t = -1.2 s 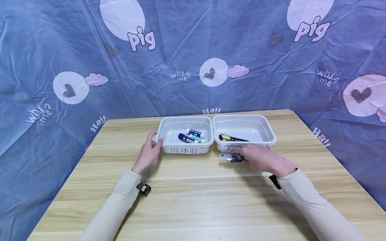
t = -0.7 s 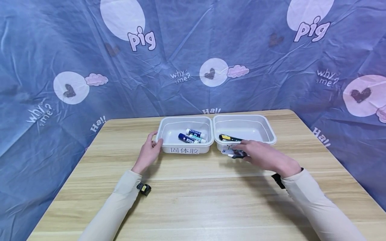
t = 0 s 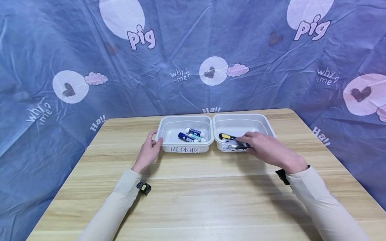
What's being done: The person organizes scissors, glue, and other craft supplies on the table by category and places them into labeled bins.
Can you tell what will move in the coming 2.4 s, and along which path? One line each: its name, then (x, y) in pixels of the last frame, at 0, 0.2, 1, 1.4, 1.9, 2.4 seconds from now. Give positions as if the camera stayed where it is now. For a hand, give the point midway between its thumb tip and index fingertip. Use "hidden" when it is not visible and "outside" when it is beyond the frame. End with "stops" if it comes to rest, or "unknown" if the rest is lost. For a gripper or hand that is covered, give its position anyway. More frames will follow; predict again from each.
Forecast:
gray and black utility knife: (238, 145) (238, 143) (236, 132) stops
right hand: (247, 146) (247, 143) (246, 132) stops

